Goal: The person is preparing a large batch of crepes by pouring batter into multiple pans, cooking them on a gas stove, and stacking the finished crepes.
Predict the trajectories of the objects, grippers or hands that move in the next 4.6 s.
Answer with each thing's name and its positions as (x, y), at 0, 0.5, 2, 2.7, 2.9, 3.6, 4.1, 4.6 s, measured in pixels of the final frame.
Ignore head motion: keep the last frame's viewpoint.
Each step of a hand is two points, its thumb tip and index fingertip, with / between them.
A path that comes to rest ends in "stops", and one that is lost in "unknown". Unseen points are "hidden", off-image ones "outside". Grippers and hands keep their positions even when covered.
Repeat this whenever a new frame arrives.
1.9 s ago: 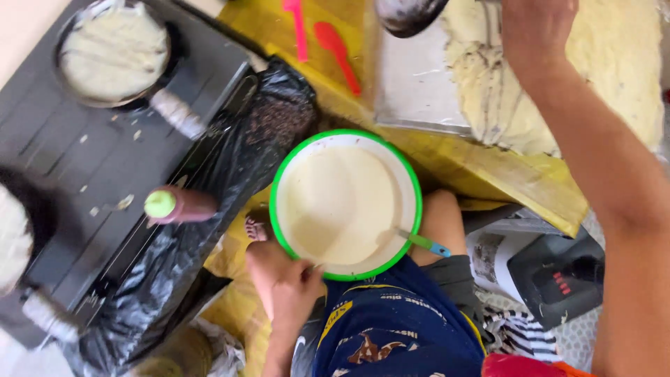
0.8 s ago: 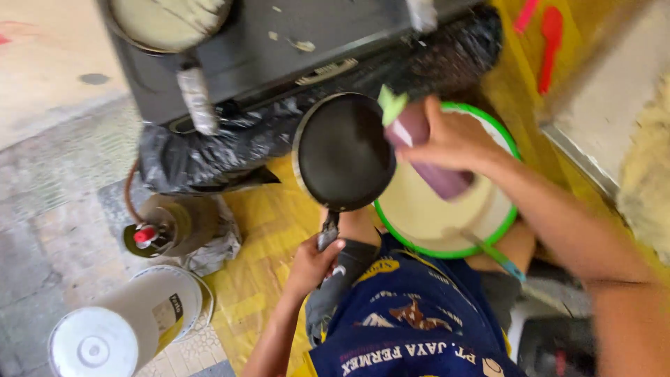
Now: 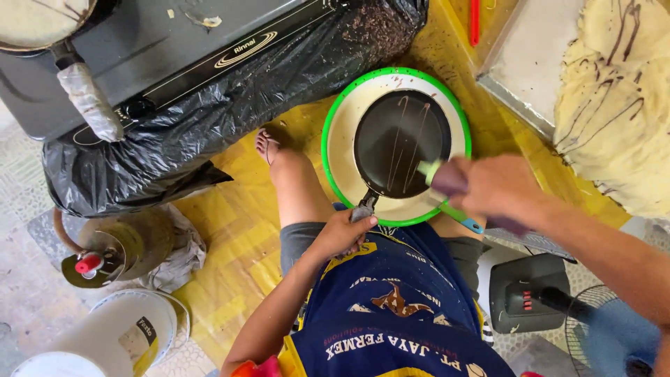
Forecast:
black frying pan with wrapped handle: (402, 145) (169, 113) (414, 114) (401, 97) (403, 91) (465, 142) (477, 139) (443, 126)
chocolate squeeze bottle with green cap: (469, 191) (326, 56) (294, 43) stops
ladle with green handle: (448, 210) (448, 210) (481, 157) (496, 111) (499, 128) (495, 143) (523, 144) (470, 181)
left hand: (373, 217)/(364, 229) (253, 228)/(252, 233) (363, 167)/(341, 173) (357, 164)/(357, 185) (383, 178)/(382, 189) (408, 190)/(390, 200) (410, 195)/(395, 205) (367, 181)/(346, 179)
right hand: (453, 196)/(463, 161) (316, 84)/(336, 28) (528, 194)/(530, 179) (539, 163)/(534, 138) (556, 184)/(544, 158) (520, 193)/(529, 171) (541, 199)/(553, 180) (498, 214)/(499, 210)

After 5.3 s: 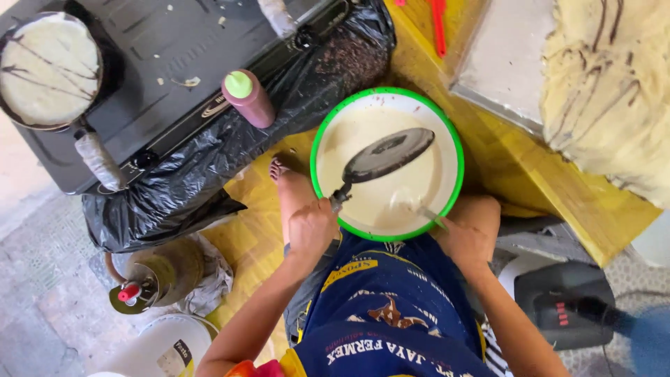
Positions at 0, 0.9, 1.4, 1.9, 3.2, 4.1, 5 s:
black frying pan with wrapped handle: (388, 155) (337, 60) outside outside outside stops
black frying pan with wrapped handle: hidden outside outside outside (186, 80) (355, 182) (162, 162)
chocolate squeeze bottle with green cap: (248, 98) (248, 98) (248, 98) (248, 98) hidden (393, 167) (285, 98)
left hand: (330, 207)/(325, 213) (329, 151)/(332, 168) outside/(286, 11) outside/(253, 3) (301, 203)/(298, 197) (341, 251)/(330, 257) (233, 264)/(228, 264)
right hand: (439, 233)/(434, 219) outside (527, 119)/(500, 104) (632, 124)/(658, 99) (314, 162)/(305, 173) (395, 197)/(400, 156) (275, 127)/(286, 77)

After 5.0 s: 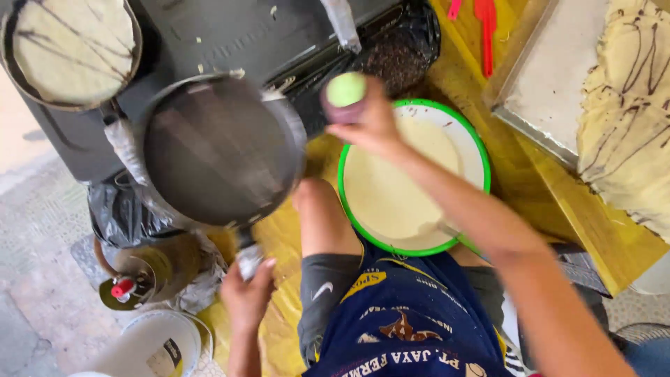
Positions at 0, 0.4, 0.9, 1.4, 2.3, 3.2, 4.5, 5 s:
black frying pan with wrapped handle: (221, 151) (243, 155) (404, 169) (415, 145) (418, 138) (467, 177) (426, 168) (416, 152)
chocolate squeeze bottle with green cap: (347, 102) (302, 91) stops
ladle with green handle: (461, 238) (468, 226) (478, 210) (520, 201) (523, 180) (539, 193) (464, 228) (447, 235)
left hand: (272, 263)/(264, 263) (295, 272)/(286, 270) (379, 235)/(356, 242) (380, 200)/(353, 199) (397, 217)/(393, 226) (422, 230)/(404, 234) (372, 212)/(361, 214) (364, 213)/(358, 208)
right hand: (334, 130)/(357, 82) (361, 142)/(373, 113) (500, 225)/(498, 223) (571, 235)/(566, 219) (576, 231)/(568, 207) (557, 242)/(570, 223) (488, 250)/(479, 249) (453, 250)/(461, 232)

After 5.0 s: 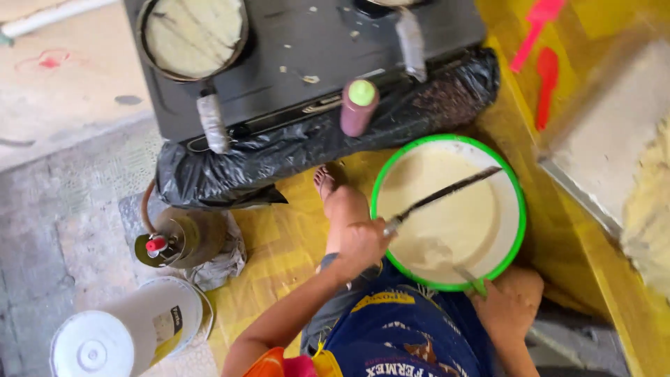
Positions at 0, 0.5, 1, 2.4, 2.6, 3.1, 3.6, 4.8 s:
black frying pan with wrapped handle: (452, 190) (469, 205) (220, 26) hidden hidden (197, 46) stops
black frying pan with wrapped handle: (193, 34) (191, 30) outside outside outside (254, 138) (340, 198) (326, 159)
chocolate squeeze bottle with green cap: (358, 108) (358, 108) (358, 108) (358, 108) (358, 108) (358, 108) (422, 169) (448, 159)
ladle with green handle: (468, 278) (473, 285) (477, 292) stops
left hand: (392, 237)/(387, 231) (392, 257)/(391, 259) (224, 109)/(236, 123) unknown
right hand: (472, 294)/(483, 278) (201, 98)/(199, 112) (329, 67)/(299, 54) outside outside (382, 175)/(388, 174) (405, 186)/(430, 147) (433, 180)/(463, 135)

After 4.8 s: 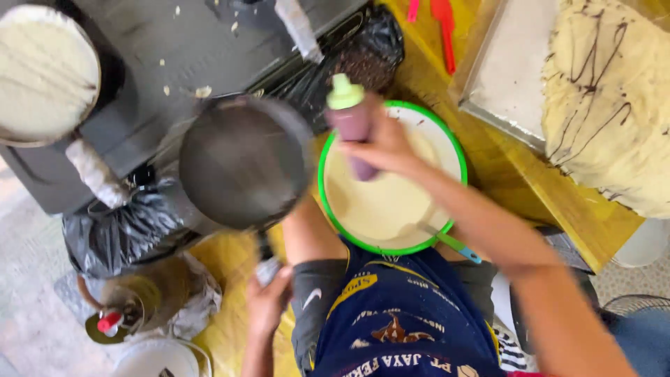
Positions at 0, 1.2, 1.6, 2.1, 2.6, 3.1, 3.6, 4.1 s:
black frying pan with wrapped handle: (246, 162) (392, 155) (404, 151) (384, 138) (412, 124) (449, 180) (471, 178) (425, 161)
chocolate squeeze bottle with green cap: (353, 128) (268, 116) stops
ladle with green handle: (441, 237) (494, 180) (471, 182) (476, 152) (478, 186) (480, 184) (512, 175) (466, 205)
left hand: (287, 272)/(284, 276) (347, 218)/(322, 228) (357, 200)/(346, 214) (343, 191)/(345, 211) (392, 209)/(389, 219) (400, 224)/(383, 234) (405, 241)/(393, 247) (357, 232)/(334, 232)
right hand: (346, 154)/(359, 99) (534, 199)/(529, 195) (517, 216)/(514, 198) (516, 190)/(511, 168) (534, 229)/(522, 209) (510, 223)/(514, 202) (530, 223)/(545, 204) (498, 235)/(504, 233)

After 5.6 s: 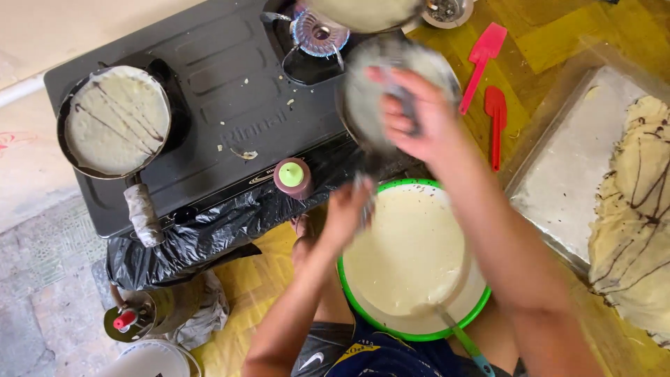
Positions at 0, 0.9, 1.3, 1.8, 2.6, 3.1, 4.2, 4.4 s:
black frying pan with wrapped handle: (364, 8) outside outside (468, 151) (299, 277) (459, 292) (139, 288) (297, 242)
black frying pan with wrapped handle: (398, 96) (331, 63) stops
chocolate squeeze bottle with green cap: (294, 179) (294, 179) (294, 179) (294, 179) (380, 243) (492, 339) (312, 178) (313, 162)
left hand: (368, 187)/(372, 202) (372, 256)/(389, 283) (377, 295)/(381, 314) (455, 316)/(445, 276) (305, 376)/outside (412, 355)/(400, 357) (249, 374)/(248, 368) (308, 363)/(302, 356)
right hand: (397, 77)/(373, 75) (658, 306)/outside outside (474, 278)/(453, 274) (366, 257)/(390, 222) (493, 348)/(506, 312) (302, 205)/(331, 166) (370, 242)/(376, 214)

